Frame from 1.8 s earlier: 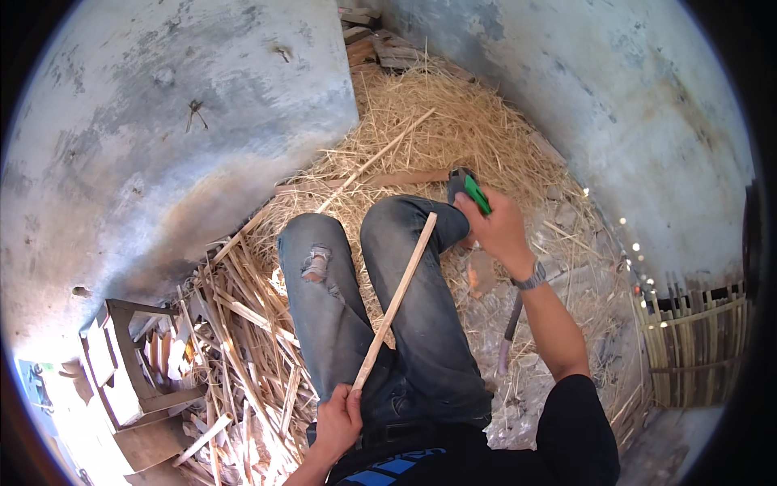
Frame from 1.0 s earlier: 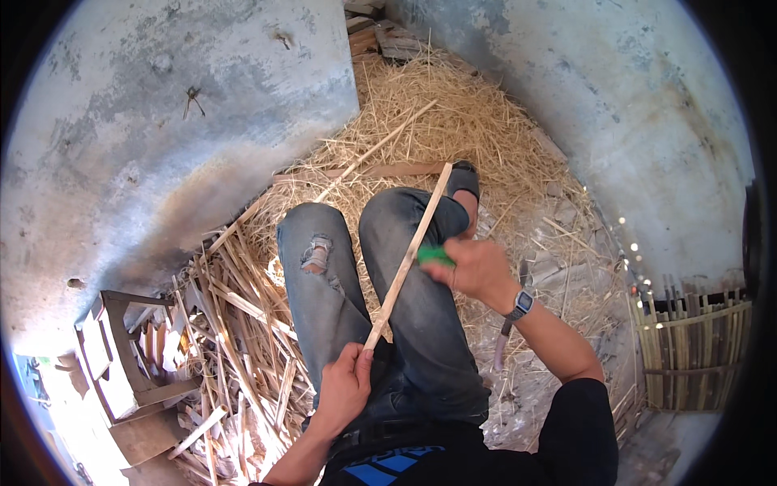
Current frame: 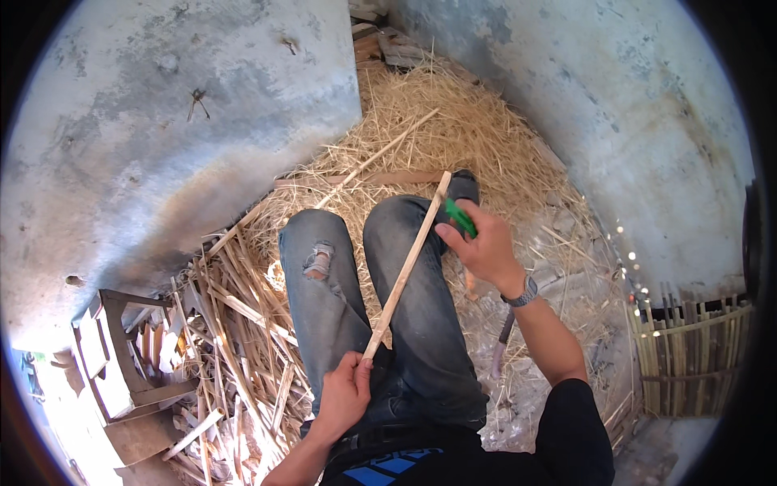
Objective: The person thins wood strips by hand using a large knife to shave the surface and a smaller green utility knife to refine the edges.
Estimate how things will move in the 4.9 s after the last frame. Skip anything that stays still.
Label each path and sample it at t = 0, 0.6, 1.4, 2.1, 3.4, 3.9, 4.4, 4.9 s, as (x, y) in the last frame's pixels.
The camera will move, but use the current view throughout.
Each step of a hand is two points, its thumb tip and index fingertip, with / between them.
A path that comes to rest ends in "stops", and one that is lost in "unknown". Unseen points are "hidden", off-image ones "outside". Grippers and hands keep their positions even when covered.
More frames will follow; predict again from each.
pale wood strip: (396, 294) (391, 297) (414, 325) (396, 326) (378, 336) (378, 329) (394, 326) (395, 324)
green utility knife: (461, 219) (456, 212) (496, 210) (469, 217) (426, 274) (427, 263) (444, 260) (442, 271)
left hand: (367, 362)/(364, 367) (366, 363)/(365, 372) (380, 387)/(379, 397) (365, 374)/(372, 389) (350, 392)/(358, 407) (355, 380)/(363, 392) (365, 370)/(374, 386) (368, 371)/(377, 387)
right hand: (440, 227)/(461, 226) (447, 216)/(462, 210) (464, 221)/(488, 228) (478, 215)/(477, 230) (412, 286)/(441, 281) (415, 270)/(435, 271) (442, 255)/(449, 285) (431, 278)/(448, 282)

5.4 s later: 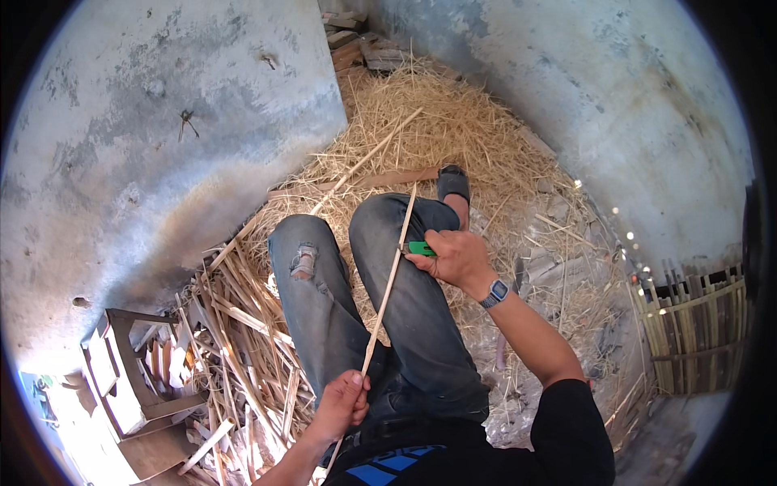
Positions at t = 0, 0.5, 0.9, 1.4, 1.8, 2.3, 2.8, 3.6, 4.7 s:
pale wood strip: (378, 324) (391, 297) (386, 271) (334, 267) (343, 269) (317, 237) (331, 239) (327, 223) (325, 260)
green utility knife: (421, 249) (451, 231) (446, 213) (366, 218) (393, 223) (370, 138) (361, 151) (402, 83) (351, 164)
left hand: (358, 375)/(366, 389) (375, 345)/(383, 356) (359, 354)/(360, 360) (331, 262)/(346, 262) (335, 268)/(350, 287) (318, 183)/(334, 197) (328, 176)/(342, 185) (328, 197)/(343, 213) (322, 200)/(339, 207)
right hand: (408, 258)/(438, 251) (459, 200)/(459, 241) (408, 223)/(417, 212) (365, 226)/(360, 215) (385, 236)/(385, 227) (357, 146)/(382, 149) (349, 157)/(375, 153) (374, 96)/(393, 108) (339, 176)/(370, 158)

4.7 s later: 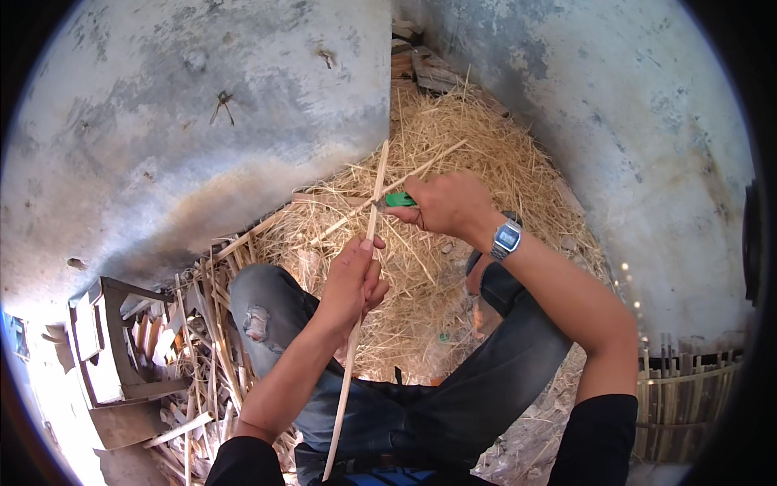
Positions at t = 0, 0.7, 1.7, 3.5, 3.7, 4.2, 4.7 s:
pale wood strip: (358, 304) (340, 299) (416, 372) (417, 364) (415, 354) (372, 340) (229, 198)
green utility knife: (401, 200) (386, 199) (520, 371) (479, 373) (483, 402) (483, 402) hidden
large long-bladed knife: (548, 382) (548, 382) (548, 382) (548, 382) (548, 382) (545, 394) (627, 387)
left hand: (367, 238)/(383, 248) (348, 229)/(365, 232) (446, 327)/(446, 349) (427, 348)/(437, 343) (402, 373)/(430, 345) (342, 370)/(401, 321) (298, 183)/(305, 184)
right hand: (389, 214)/(422, 198) (379, 183)/(399, 195) (470, 320)/(490, 327) (470, 369)/(480, 364) (486, 385)/(505, 380) (490, 379)/(506, 382) (563, 354)/(553, 358)

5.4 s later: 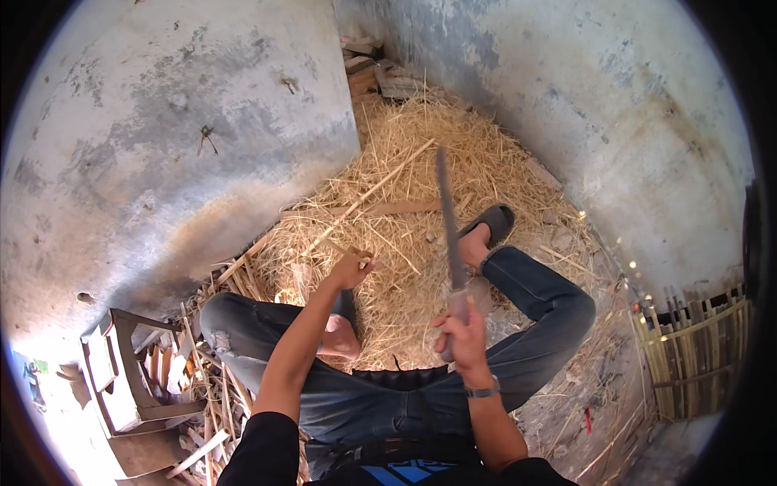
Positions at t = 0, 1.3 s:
pale wood strip: (348, 254) (333, 187)
large long-bladed knife: (454, 253) (394, 271)
left hand: (374, 262)/(369, 257) (333, 179)/(344, 189)
right hand: (445, 321)/(445, 310) (385, 303)/(386, 308)

